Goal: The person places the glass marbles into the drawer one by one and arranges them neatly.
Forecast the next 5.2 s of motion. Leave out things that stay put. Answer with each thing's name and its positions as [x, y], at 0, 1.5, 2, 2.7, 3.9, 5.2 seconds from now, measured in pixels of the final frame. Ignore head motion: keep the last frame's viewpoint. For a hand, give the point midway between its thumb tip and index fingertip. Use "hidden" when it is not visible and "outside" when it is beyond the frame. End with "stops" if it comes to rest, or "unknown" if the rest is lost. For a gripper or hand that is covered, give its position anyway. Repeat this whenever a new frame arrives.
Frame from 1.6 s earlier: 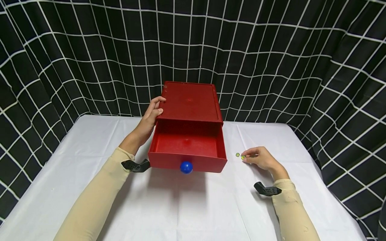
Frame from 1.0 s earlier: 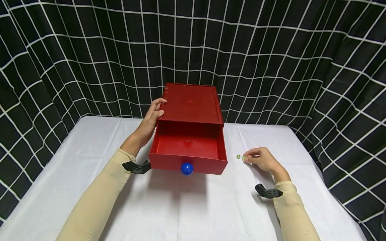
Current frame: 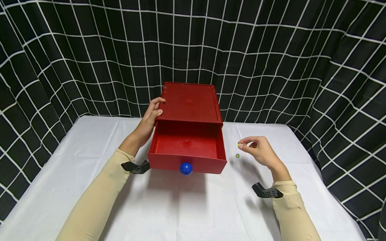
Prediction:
yellow glass marble: [239, 145] [230, 141] [220, 149] [216, 151] hidden hidden
right hand: [243, 144] [236, 140] [227, 146] [223, 147] [230, 143] [241, 135]

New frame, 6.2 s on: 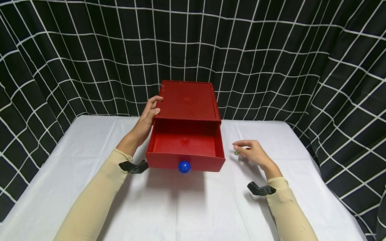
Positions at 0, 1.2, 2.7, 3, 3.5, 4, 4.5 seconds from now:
green glass marble: [236, 153] [236, 153] [236, 153] [236, 153] [235, 149] [233, 142] [231, 137]
right hand: [238, 144] [239, 149] [240, 149] [240, 149] [240, 146] [238, 140] [235, 136]

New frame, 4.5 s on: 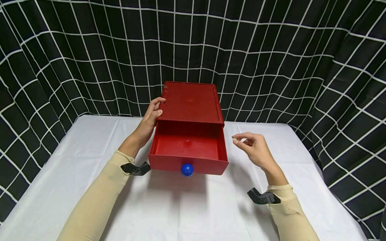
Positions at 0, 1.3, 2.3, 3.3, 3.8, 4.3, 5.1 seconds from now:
green glass marble: [234, 140] [220, 146] [219, 146] [217, 148] [217, 148] [202, 152] hidden
right hand: [238, 138] [226, 145] [226, 144] [224, 146] [223, 146] [224, 145] [233, 148]

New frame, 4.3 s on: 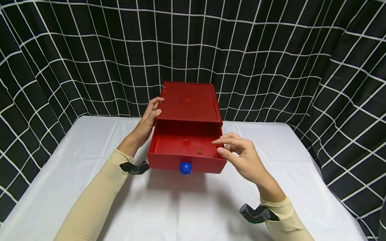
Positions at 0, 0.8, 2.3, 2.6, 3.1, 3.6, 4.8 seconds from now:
right hand: [222, 144] [230, 146] [204, 177] [197, 181] [192, 183] [190, 175] [195, 166]

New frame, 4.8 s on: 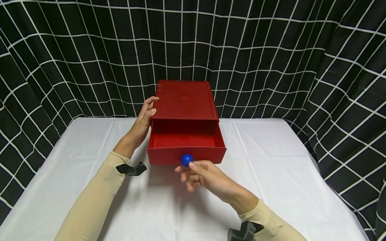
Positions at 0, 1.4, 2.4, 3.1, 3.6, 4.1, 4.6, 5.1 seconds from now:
red drawer with blue knob: [186, 147] [185, 143] [185, 138] [184, 135] [185, 132] [185, 130] stops
right hand: [191, 164] [191, 157] [191, 150] [191, 143] [191, 139] [191, 137] [192, 134] [192, 133]

